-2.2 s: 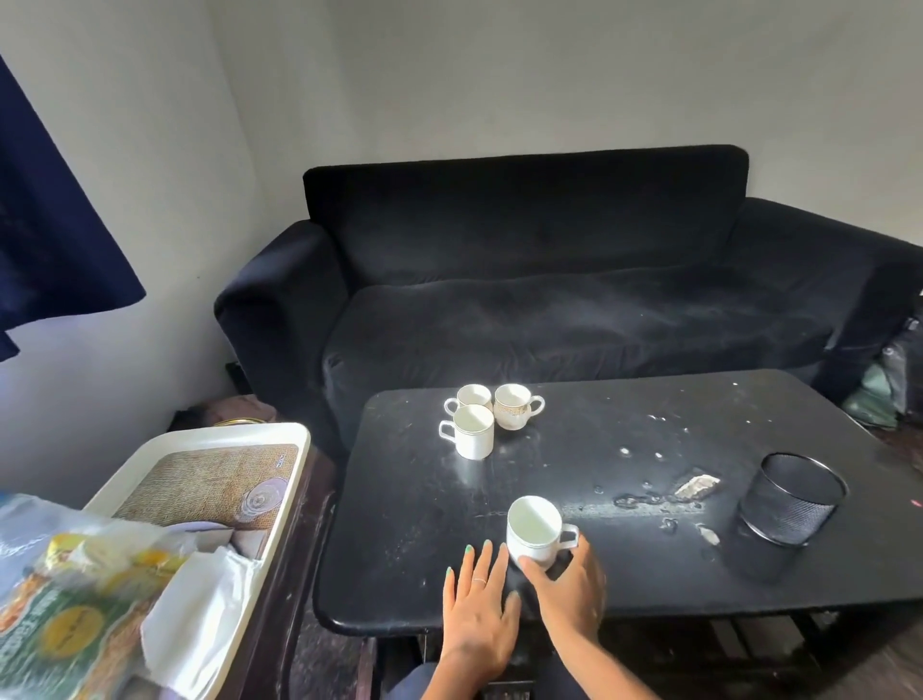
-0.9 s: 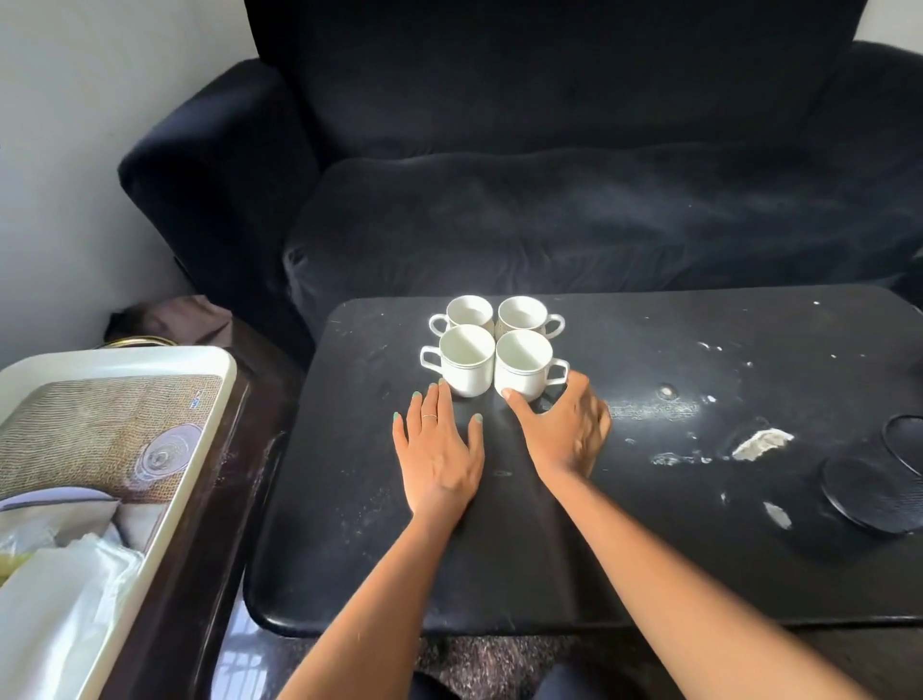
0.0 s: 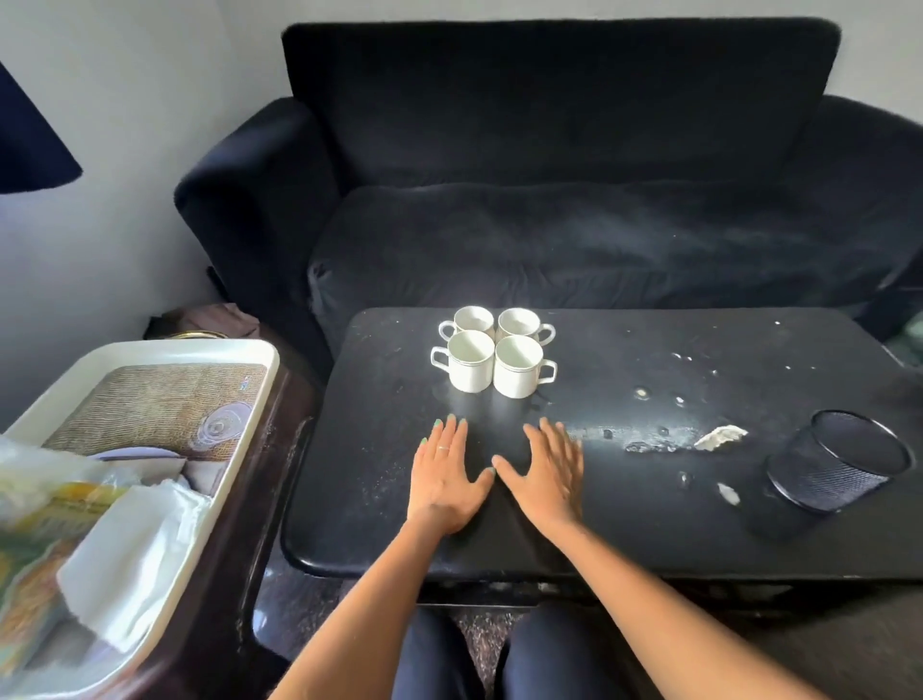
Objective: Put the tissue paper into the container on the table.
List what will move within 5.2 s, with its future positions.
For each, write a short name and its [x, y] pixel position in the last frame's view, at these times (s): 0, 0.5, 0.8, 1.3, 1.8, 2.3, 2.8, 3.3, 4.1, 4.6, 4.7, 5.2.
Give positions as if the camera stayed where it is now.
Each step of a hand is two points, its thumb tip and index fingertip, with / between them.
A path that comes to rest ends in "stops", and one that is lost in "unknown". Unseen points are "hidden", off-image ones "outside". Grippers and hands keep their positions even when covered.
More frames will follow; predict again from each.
stack of white tissue paper: [133, 560] [133, 560] [133, 560] [133, 560] [135, 541] [119, 553] [198, 488] [257, 521] [249, 576] [232, 583] [240, 580] [259, 569]
left hand: [489, 461]/[458, 414] [377, 522]/[338, 450] [229, 556]/[174, 487] [221, 598]/[176, 550] [215, 602]/[165, 552] [210, 606]/[155, 555] [215, 556]/[156, 525] [282, 534]/[343, 532] [227, 523]/[277, 528] [209, 519]/[298, 526] [211, 518]/[279, 517] [255, 537]/[292, 526]
right hand: [497, 454]/[528, 419] [411, 505]/[423, 446] [266, 532]/[276, 468] [141, 535]/[176, 500] [160, 536]/[186, 483] [163, 529]/[148, 513] [219, 486]/[235, 458] [277, 546]/[279, 510] [325, 518]/[321, 512] [292, 524]/[290, 509] [320, 530]/[314, 517] [333, 545]/[336, 532]

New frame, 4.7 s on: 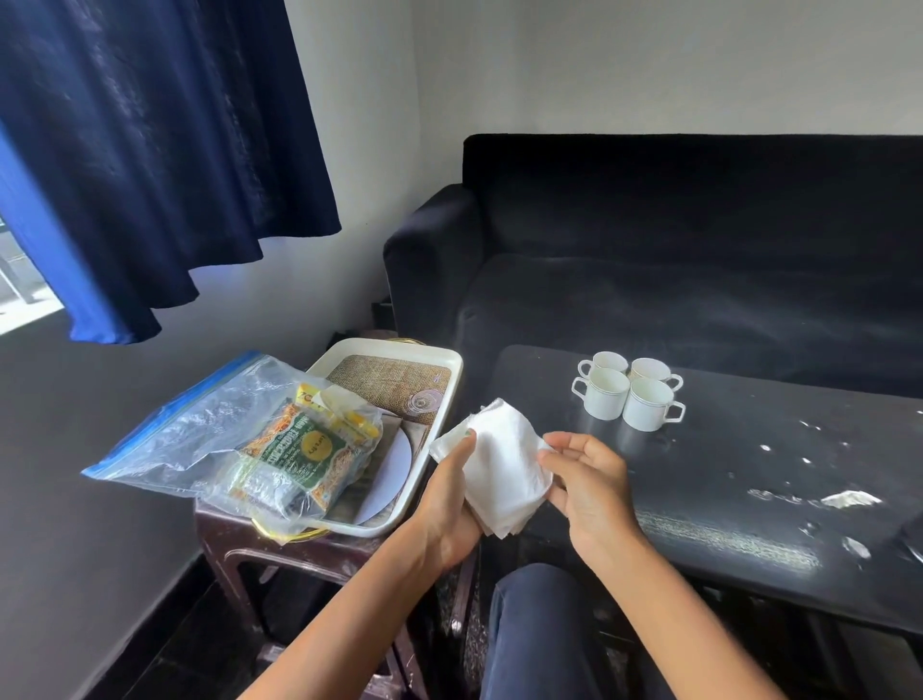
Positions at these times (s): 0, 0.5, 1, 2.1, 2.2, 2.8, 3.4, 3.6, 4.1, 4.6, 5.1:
stack of white tissue paper: [499, 465] [501, 468] [517, 477] [833, 442] [885, 446] outside outside outside outside outside outside
black mesh container: [913, 534] [913, 534] [913, 534] [913, 534] [913, 534] [913, 534] [913, 534] [913, 534] outside outside outside
left hand: [479, 429]/[514, 440] [493, 452]/[515, 451] [505, 458]/[525, 457] [762, 441]/[773, 460] [812, 447]/[815, 463] outside outside outside outside outside/[915, 499] [915, 566]/[876, 515]
right hand: [537, 455]/[542, 440] [539, 471]/[545, 460] [523, 472]/[524, 471] [850, 463]/outside [912, 471]/outside outside outside outside outside outside outside

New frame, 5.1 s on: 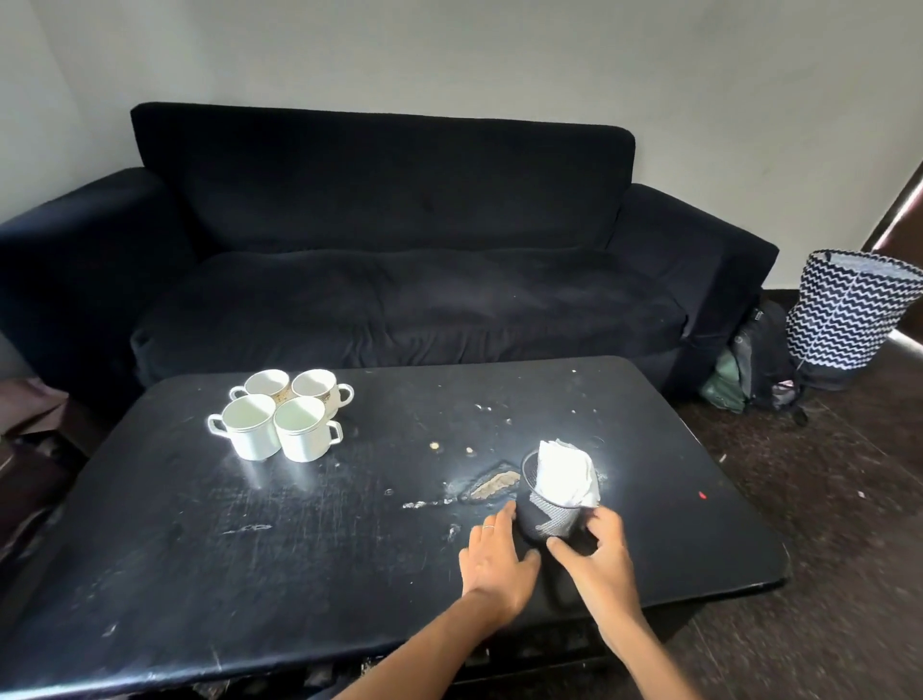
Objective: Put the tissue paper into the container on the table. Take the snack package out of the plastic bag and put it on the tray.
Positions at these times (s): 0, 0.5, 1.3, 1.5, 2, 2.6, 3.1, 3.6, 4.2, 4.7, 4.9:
stack of white tissue paper: [565, 473] [488, 471] [415, 409] [409, 394] [400, 364] [393, 354] stops
black mesh container: [555, 498] [476, 487] [407, 428] [402, 409] [397, 378] [390, 369] stops
left hand: [532, 545]/[511, 496] [450, 517]/[437, 483] [397, 469]/[375, 440] [395, 451]/[368, 424] [394, 423]/[361, 391] [393, 412]/[356, 389] [393, 445]/[370, 417] [369, 632]/[366, 558] outside outside outside
right hand: [551, 547]/[576, 510] [476, 542]/[501, 514] [421, 465]/[441, 441] [431, 458]/[437, 423] [433, 431]/[429, 393] [431, 415]/[428, 380] [407, 448]/[417, 419] [358, 619]/[373, 563] [33, 581]/[48, 493] outside outside

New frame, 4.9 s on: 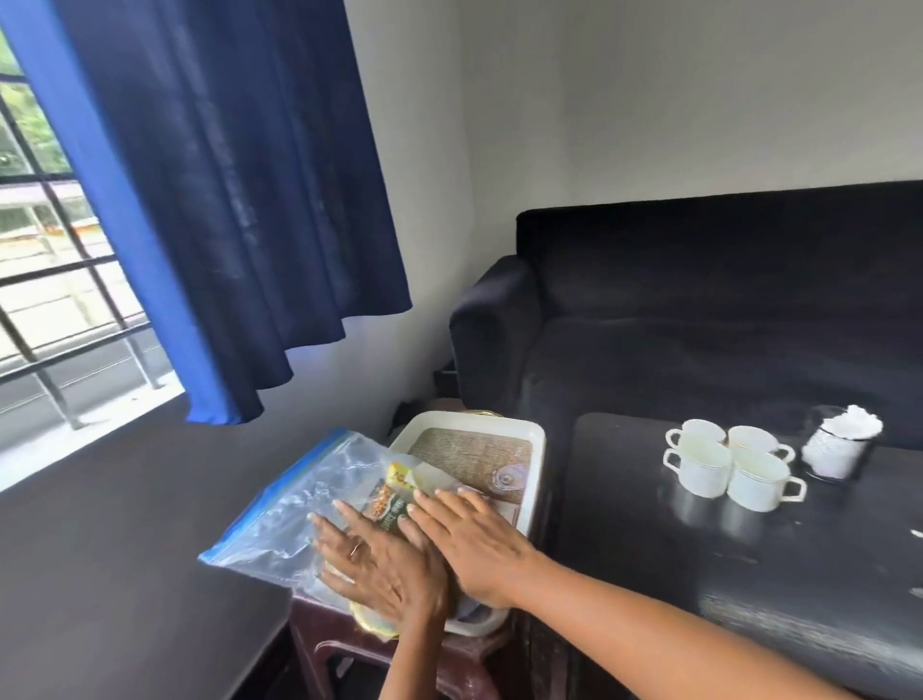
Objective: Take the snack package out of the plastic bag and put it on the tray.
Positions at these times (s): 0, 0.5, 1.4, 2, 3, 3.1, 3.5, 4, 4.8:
clear zip bag with blue seal: [317, 512] [348, 507] [474, 461] [523, 483] [505, 535] [506, 538] [515, 548] [512, 544] [496, 544]
yellow snack package: [411, 481] [411, 481] [442, 443] [486, 453] hidden hidden hidden hidden hidden
left hand: [407, 521]/[341, 505] [350, 512]/[302, 553] [495, 503]/[513, 466] [532, 476]/[531, 501] [549, 466]/[551, 470] [543, 469]/[547, 475] [589, 495]/[591, 514] [581, 493]/[594, 504] [604, 482]/[598, 471]
right hand: [449, 544]/[409, 493] [425, 555]/[409, 501] [538, 414]/[520, 430] [567, 446]/[563, 444] [544, 558]/[532, 526] [543, 553]/[535, 528] [578, 477]/[585, 481] [595, 493]/[590, 490] [607, 481]/[603, 478]

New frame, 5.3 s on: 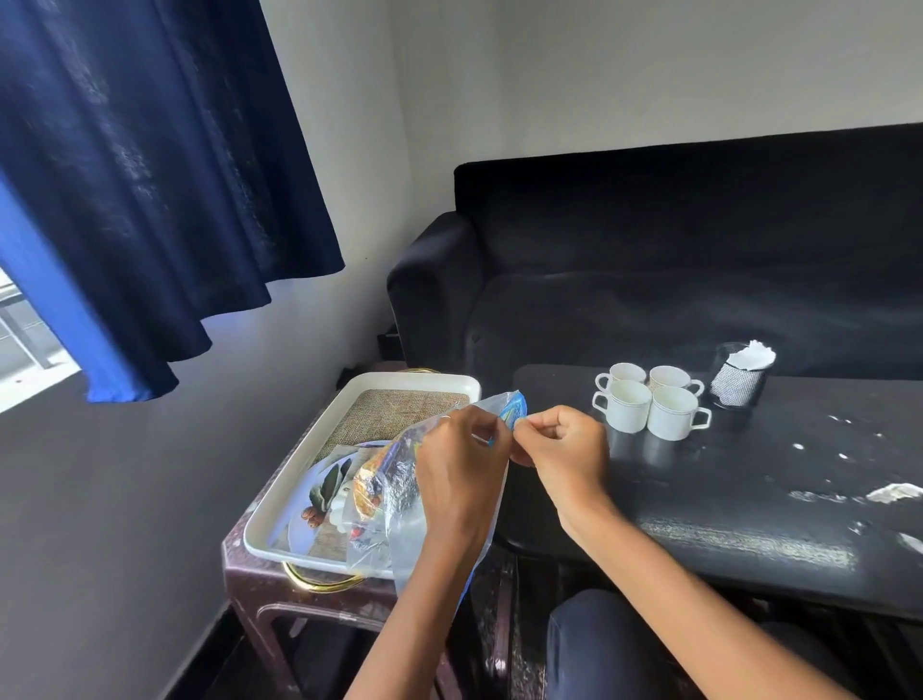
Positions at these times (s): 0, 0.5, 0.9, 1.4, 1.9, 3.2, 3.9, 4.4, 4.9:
clear zip bag with blue seal: [425, 494] [418, 495] [426, 498] [422, 496] [425, 496] [448, 494] [467, 463] [460, 473] [483, 458]
left hand: [497, 425]/[505, 439] [485, 435]/[493, 436] [490, 413]/[495, 428] [478, 421]/[475, 439] [469, 410]/[466, 426] [459, 445]/[471, 448] [445, 450]/[455, 453] [462, 450]/[469, 454] [417, 474]/[419, 503]
right hand: [514, 430]/[513, 429] [504, 427]/[514, 432] [501, 409]/[495, 437] [514, 419]/[521, 451] [508, 418]/[523, 448] [476, 482]/[488, 488] [536, 476]/[536, 467] [484, 523]/[488, 524] [564, 515]/[564, 509]

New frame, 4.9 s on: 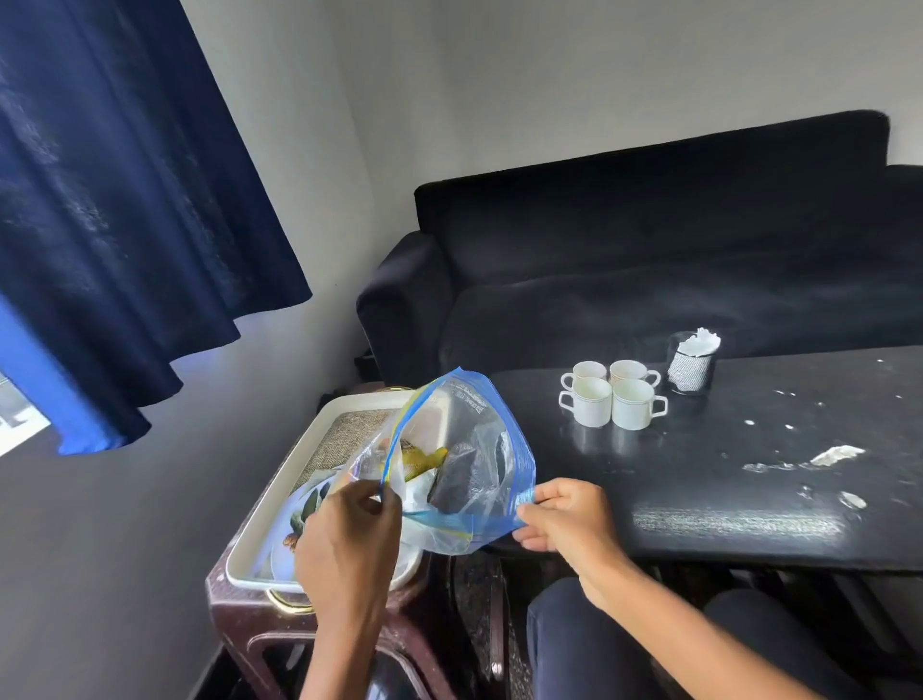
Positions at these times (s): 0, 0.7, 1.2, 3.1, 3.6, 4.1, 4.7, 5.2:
clear zip bag with blue seal: [444, 465] [424, 455] [420, 459] [422, 475] [416, 468] [429, 473] [406, 467] [418, 487]
yellow snack package: [421, 462] [385, 463] [384, 456] hidden hidden [383, 417] stops
left hand: [382, 487]/[386, 514] [334, 465]/[347, 481] [341, 459]/[353, 472] [374, 469]/[379, 490] [375, 468]/[379, 492] [377, 468]/[378, 500] [340, 464]/[356, 456] [349, 462]/[362, 459]
right hand: [524, 509]/[524, 504] [403, 447]/[402, 424] [384, 477]/[402, 449] unknown

